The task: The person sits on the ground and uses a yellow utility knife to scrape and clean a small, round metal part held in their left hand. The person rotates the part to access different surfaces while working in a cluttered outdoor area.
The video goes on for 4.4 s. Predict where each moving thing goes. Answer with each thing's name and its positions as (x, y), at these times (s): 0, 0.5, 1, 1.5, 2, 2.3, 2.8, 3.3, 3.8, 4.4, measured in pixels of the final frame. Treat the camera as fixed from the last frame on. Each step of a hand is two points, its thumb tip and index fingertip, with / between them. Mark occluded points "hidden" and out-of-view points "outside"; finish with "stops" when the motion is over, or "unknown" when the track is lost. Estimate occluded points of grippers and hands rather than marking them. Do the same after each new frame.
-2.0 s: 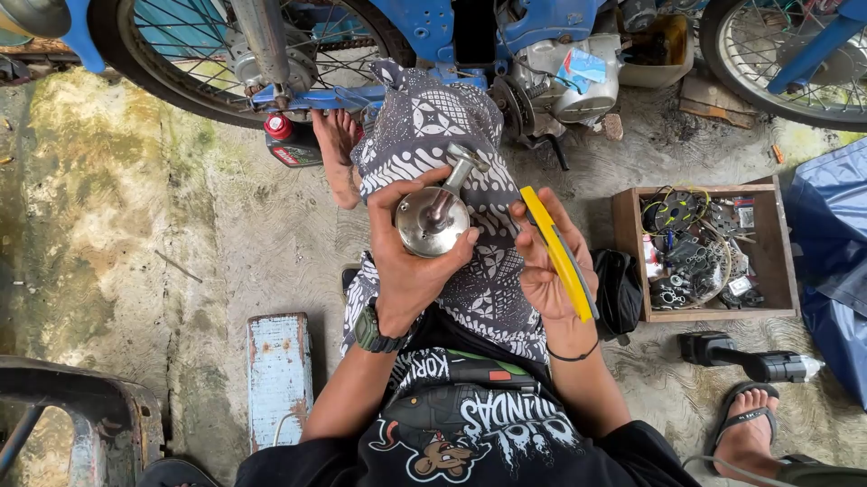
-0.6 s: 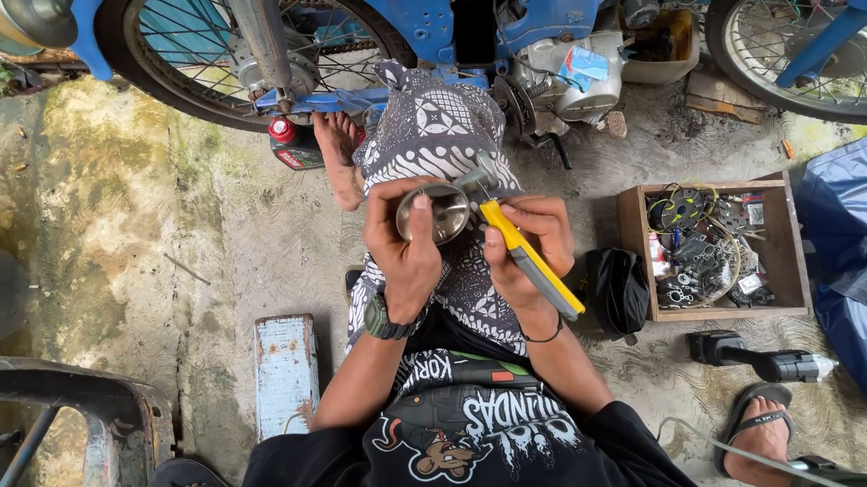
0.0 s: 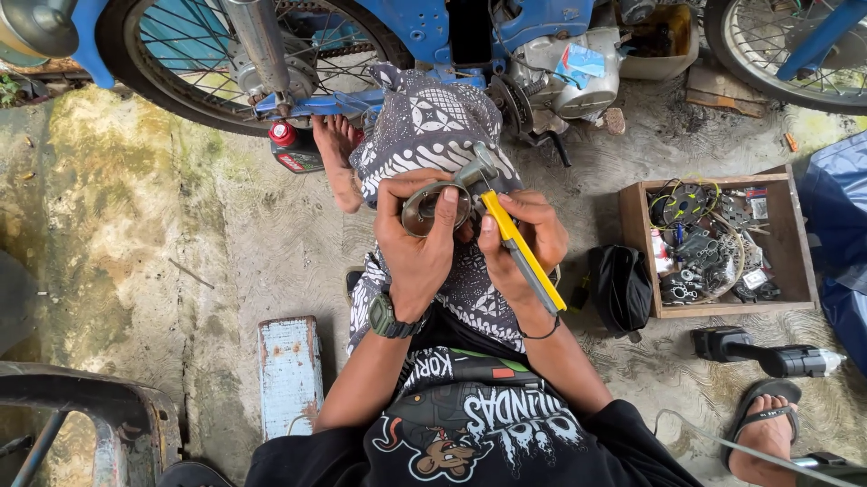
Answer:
yellow utility knife: (520, 250) (516, 257) (509, 259) (516, 259) (514, 256) (505, 256) (504, 257) (503, 256) (504, 255) (512, 243)
round metal part with stem: (442, 204) (440, 202) (434, 200) (434, 198) (431, 193) (427, 189) (425, 187) (422, 185) (421, 183) (425, 176)
left hand: (435, 189)/(427, 188) (433, 185)/(423, 192) (425, 181)/(415, 189) (427, 179)/(429, 168) (421, 171)/(416, 159) (418, 167)/(413, 155) (403, 166)/(404, 153) (406, 166)/(412, 152) (409, 168)/(408, 151) (412, 173)/(418, 155)
right hand: (488, 213)/(501, 199) (483, 215)/(492, 207) (476, 214)/(488, 209) (486, 212)/(496, 206) (482, 210)/(492, 204) (472, 210)/(484, 204) (467, 213)/(481, 204) (468, 214)/(480, 200) (469, 210)/(481, 204) (480, 199)/(489, 191)

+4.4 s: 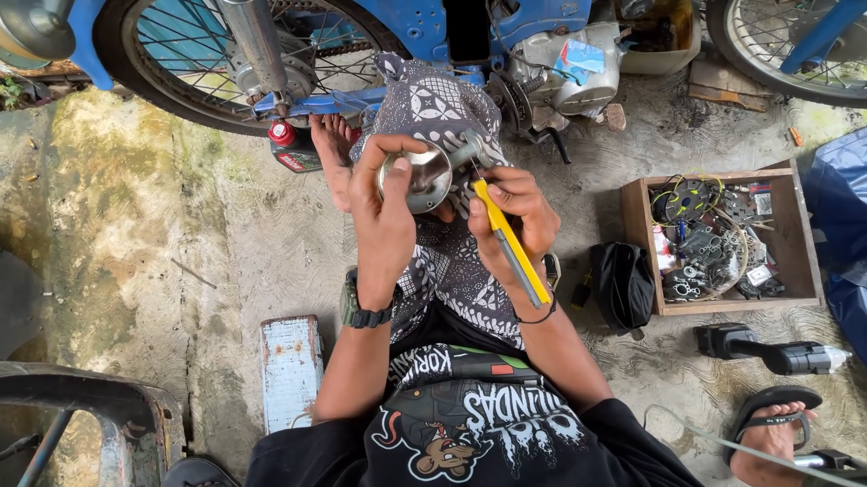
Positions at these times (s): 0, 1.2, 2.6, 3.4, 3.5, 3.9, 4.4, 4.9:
round metal part with stem: (421, 174) (419, 173) (428, 190) (435, 200) stops
left hand: (408, 172)/(414, 154) (448, 186)/(430, 143) (460, 202)/(416, 147) (465, 208)/(423, 171) (466, 208)/(424, 171) stops

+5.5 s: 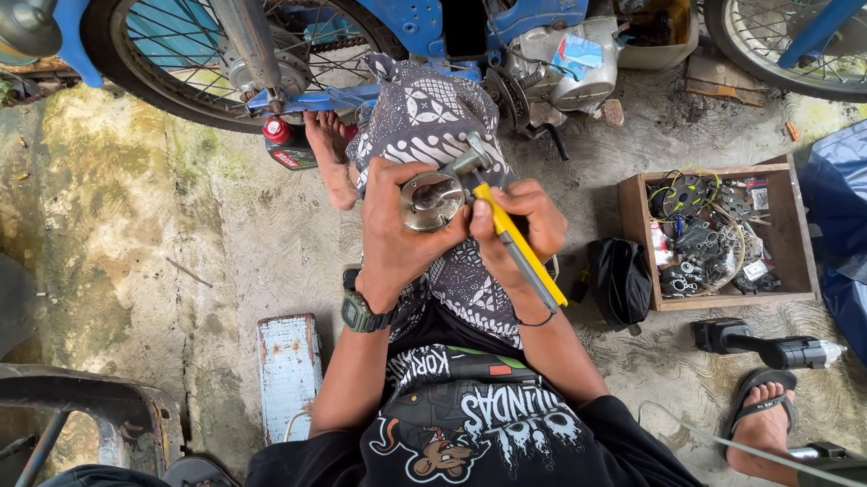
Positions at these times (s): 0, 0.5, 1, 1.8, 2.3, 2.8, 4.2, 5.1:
yellow utility knife: (518, 246) (520, 246) (518, 249) (517, 246) (520, 245) (514, 250) (536, 236) (537, 238)
round metal part with stem: (436, 196) (438, 195) (436, 195) (436, 193) (437, 194) (438, 195) (453, 197) (457, 195)
left hand: (467, 205)/(429, 164) (467, 204)/(431, 165) (464, 204)/(428, 164) (466, 203)/(433, 161) (468, 203)/(433, 161) (470, 205)/(437, 164) (470, 204)/(449, 173) (471, 204)/(457, 180)

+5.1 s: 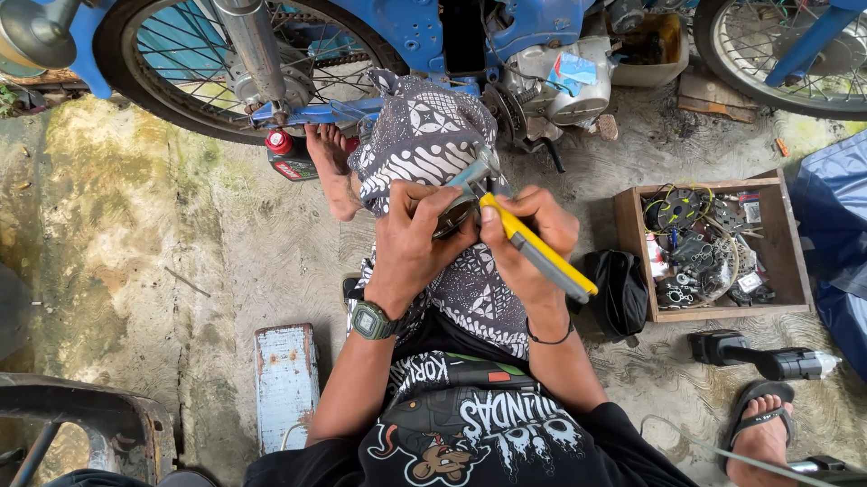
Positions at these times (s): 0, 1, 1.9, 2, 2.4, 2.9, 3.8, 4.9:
left hand: (471, 214)/(458, 190) (467, 217)/(463, 201) (471, 221)/(466, 208) (471, 223)/(467, 210) (473, 226)/(467, 212) (470, 226)/(468, 213) (471, 225)/(472, 218) (464, 235)/(473, 225)

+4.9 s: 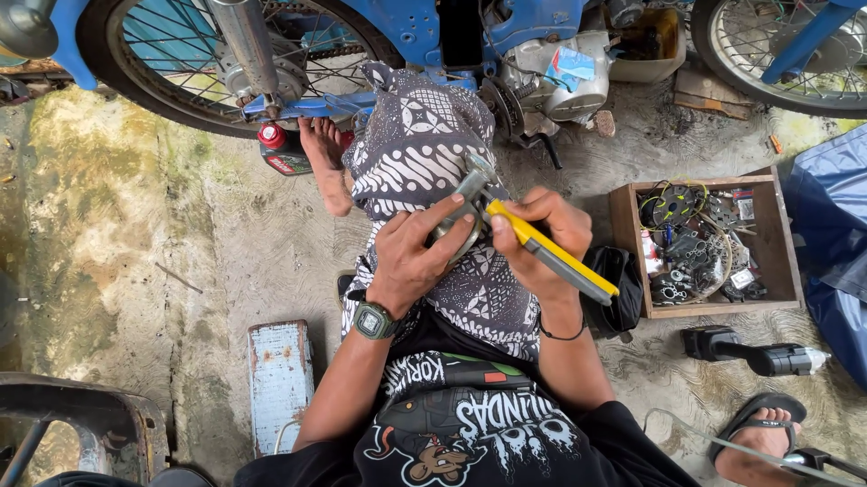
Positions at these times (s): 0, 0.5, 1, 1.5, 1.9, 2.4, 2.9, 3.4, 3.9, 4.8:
yellow utility knife: (549, 250) (552, 255) (553, 257) (555, 256) (546, 266) (544, 269) (538, 264) (543, 257) (545, 256) (551, 266)
round metal part with stem: (459, 218) (460, 223) (459, 228) (461, 235) (454, 237) (452, 238) (450, 236) (453, 234) (455, 233) (463, 234)
right hand: (496, 210)/(508, 218) (492, 220)/(507, 224) (495, 226)/(510, 230) (497, 221)/(512, 225) (479, 238)/(496, 236) (478, 238)/(497, 236) (481, 231)/(499, 233) (488, 218)/(500, 219) (491, 217)/(507, 222) (499, 227)/(514, 232)

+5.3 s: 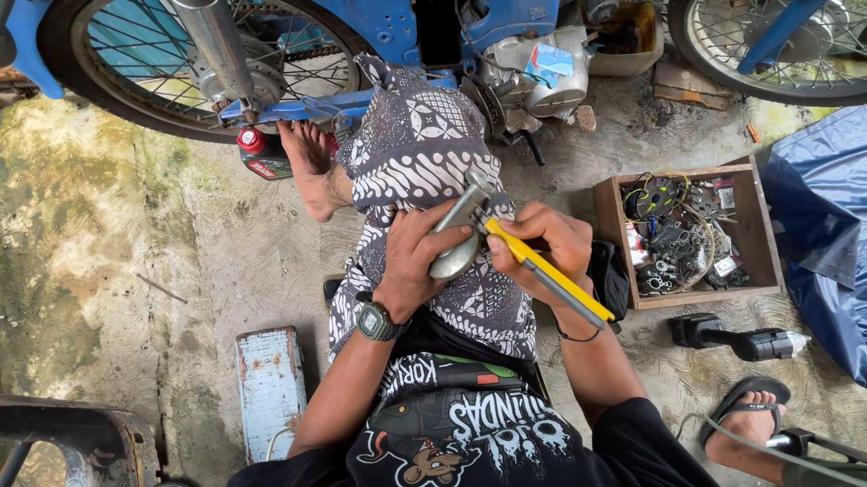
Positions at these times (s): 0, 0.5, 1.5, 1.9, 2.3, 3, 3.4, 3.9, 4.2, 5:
yellow utility knife: (547, 271) (559, 285) (565, 286) (577, 278) (574, 284) (577, 282) (572, 283) (575, 273) (573, 274) (564, 280)
round metal part with stem: (455, 235) (471, 238) (481, 238) stops
left hand: (469, 242)/(468, 228) (485, 247)/(486, 233) (495, 247)/(495, 233) (491, 243)/(497, 232) (496, 246)/(499, 232) (497, 246)/(502, 232) (495, 245)/(503, 232) (485, 242)/(496, 234) stops
right hand: (490, 233)/(507, 235) (507, 245)/(521, 246) (516, 242)/(530, 246) (528, 237)/(540, 240) (526, 244)/(539, 246) (529, 241)/(542, 245) (521, 239)/(537, 241) (528, 233)/(542, 239) (529, 230)/(541, 236) (513, 238)/(527, 242)

